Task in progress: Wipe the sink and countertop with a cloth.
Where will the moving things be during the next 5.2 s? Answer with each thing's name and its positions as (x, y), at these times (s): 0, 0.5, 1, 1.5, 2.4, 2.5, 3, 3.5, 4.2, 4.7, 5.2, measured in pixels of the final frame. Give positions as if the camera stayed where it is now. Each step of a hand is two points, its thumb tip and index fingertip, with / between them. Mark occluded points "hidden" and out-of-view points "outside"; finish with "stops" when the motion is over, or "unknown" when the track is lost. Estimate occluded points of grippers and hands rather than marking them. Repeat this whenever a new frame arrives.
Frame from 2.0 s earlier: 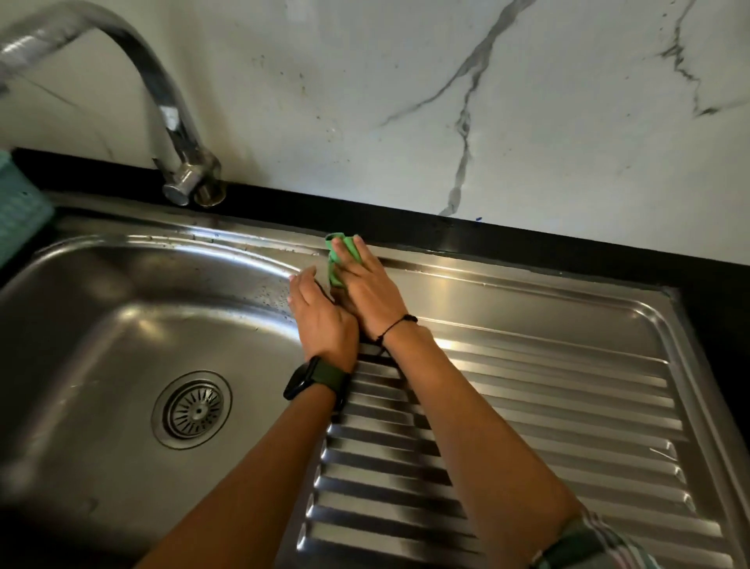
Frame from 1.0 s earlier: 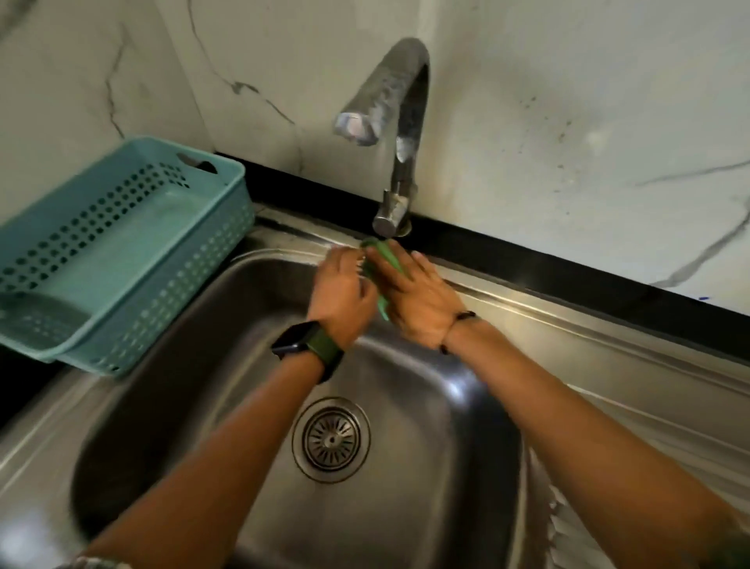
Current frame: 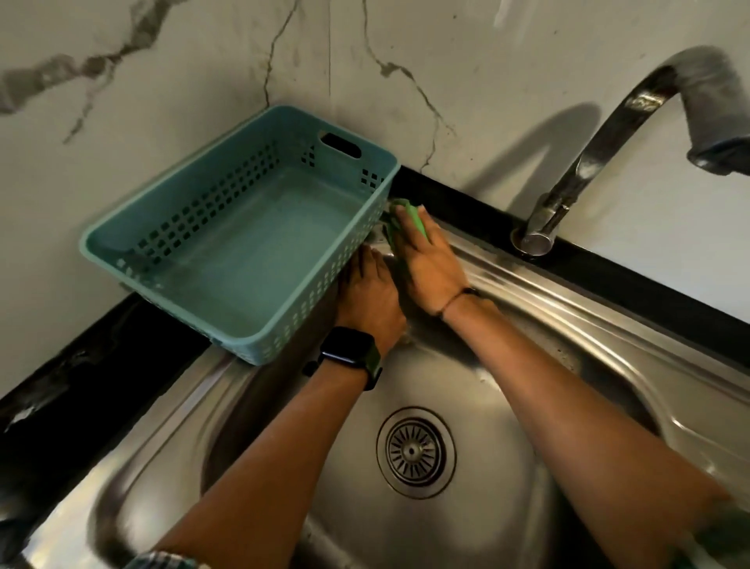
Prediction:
green cloth: (407, 223) (480, 278) (403, 218) (474, 264) (567, 308) (559, 297) (401, 222) (587, 320) (681, 363) (736, 390) outside
left hand: (388, 300)/(373, 250) (391, 297)/(370, 241) (390, 284)/(374, 243) (394, 297)/(375, 245) (387, 295)/(373, 247) (387, 294)/(372, 248) (386, 286)/(377, 243) (387, 297)/(380, 242) (641, 391)/(661, 336) (731, 438)/(728, 384) (734, 442)/(730, 404)
right hand: (401, 261)/(390, 217) (486, 319)/(471, 264) (388, 252)/(382, 216) (473, 308)/(457, 249) (573, 351)/(556, 290) (550, 341)/(541, 283) (392, 249)/(381, 220) (584, 364)/(578, 303) (680, 395)/(660, 351) (725, 427)/(718, 381) outside

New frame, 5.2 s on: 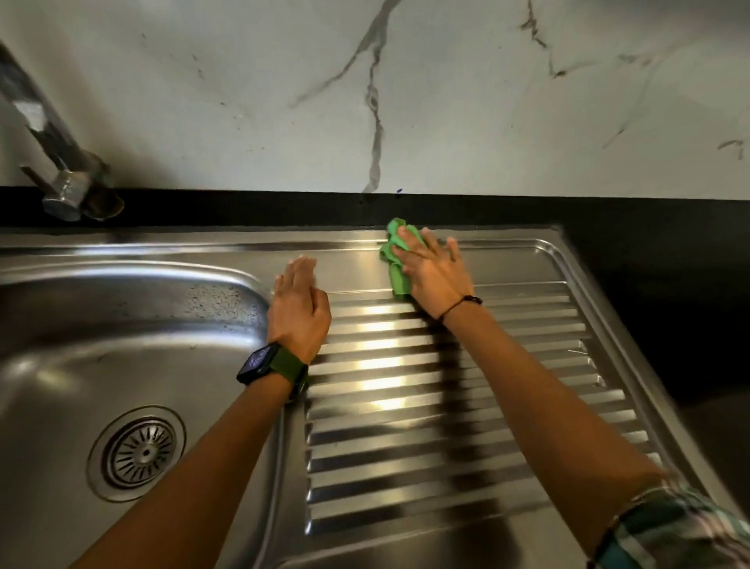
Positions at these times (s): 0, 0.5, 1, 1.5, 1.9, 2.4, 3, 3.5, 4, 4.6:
green cloth: (401, 252) (461, 233) (377, 224) (550, 224) (337, 197) (369, 218) (454, 246) (451, 276) (445, 284) (538, 310)
left hand: (315, 286)/(312, 259) (316, 286)/(312, 250) (318, 297)/(310, 255) (328, 293)/(313, 250) (316, 276)/(292, 237) (318, 273)/(298, 239) (314, 273)/(298, 241) (308, 273)/(296, 244) (305, 273)/(295, 244) (309, 280)/(306, 250)
right hand: (404, 271)/(387, 244) (456, 261)/(460, 223) (387, 248)/(364, 224) (537, 250)/(534, 231) (327, 221)/(321, 198) (396, 252)/(363, 227) (451, 270)/(448, 240) (457, 300)/(441, 279) (447, 320)/(429, 286) (534, 339)/(524, 307)

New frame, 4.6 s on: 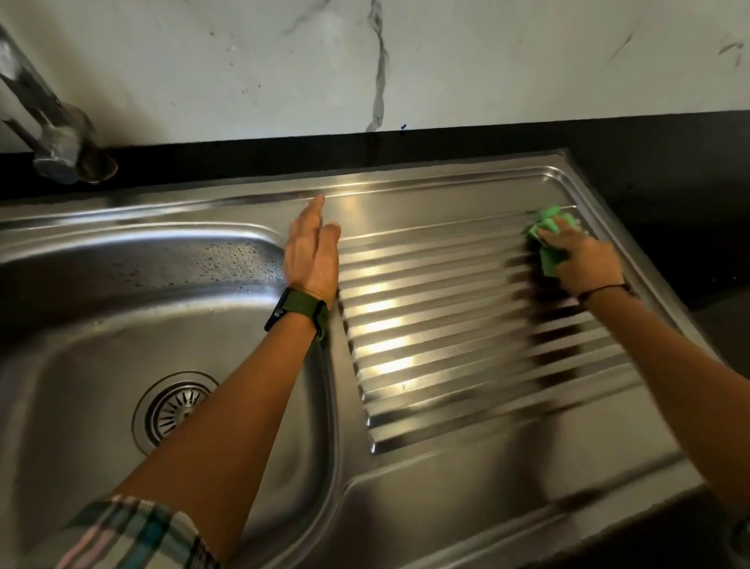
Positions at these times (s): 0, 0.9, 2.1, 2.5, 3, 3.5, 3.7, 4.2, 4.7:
green cloth: (553, 235) (602, 254) (383, 348) (603, 312) (404, 372) (660, 322) (611, 345) (464, 423) (689, 375)
left hand: (333, 223)/(321, 195) (365, 284)/(349, 246) (379, 342)/(392, 313) (390, 358)/(400, 325) (392, 371)/(402, 331) (391, 375)/(402, 339) (392, 390)/(404, 352) (402, 411)/(413, 379) (405, 473)/(402, 421)
right hand: (551, 263)/(538, 234) (593, 284)/(580, 252) (375, 390)/(352, 345) (605, 348)/(586, 323) (397, 410)/(375, 365) (681, 373)/(647, 328) (620, 403)/(585, 348) (476, 464)/(442, 433) (700, 428)/(668, 378)

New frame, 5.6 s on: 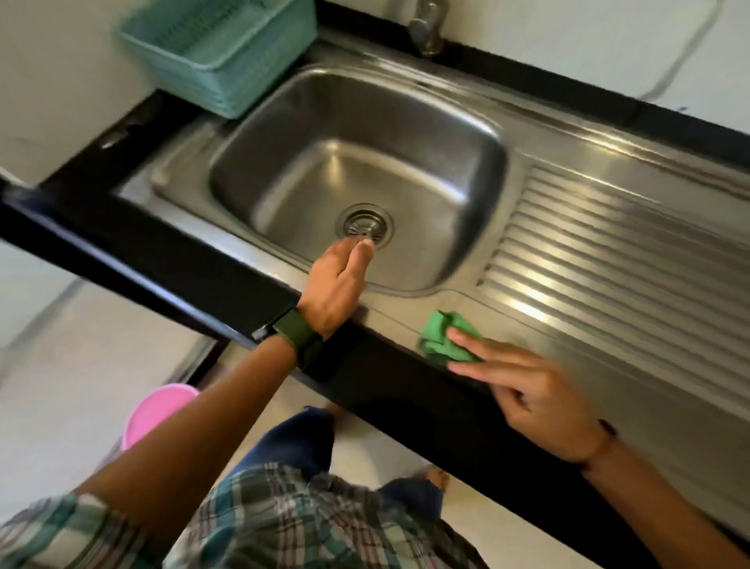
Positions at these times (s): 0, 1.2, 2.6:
green cloth: (449, 337) (151, 116) (237, 92)
left hand: (369, 238)/(380, 250) (101, 79)/(118, 70) outside
right hand: (488, 368)/(451, 349) (172, 117)/(148, 66) (209, 73)/(215, 70)

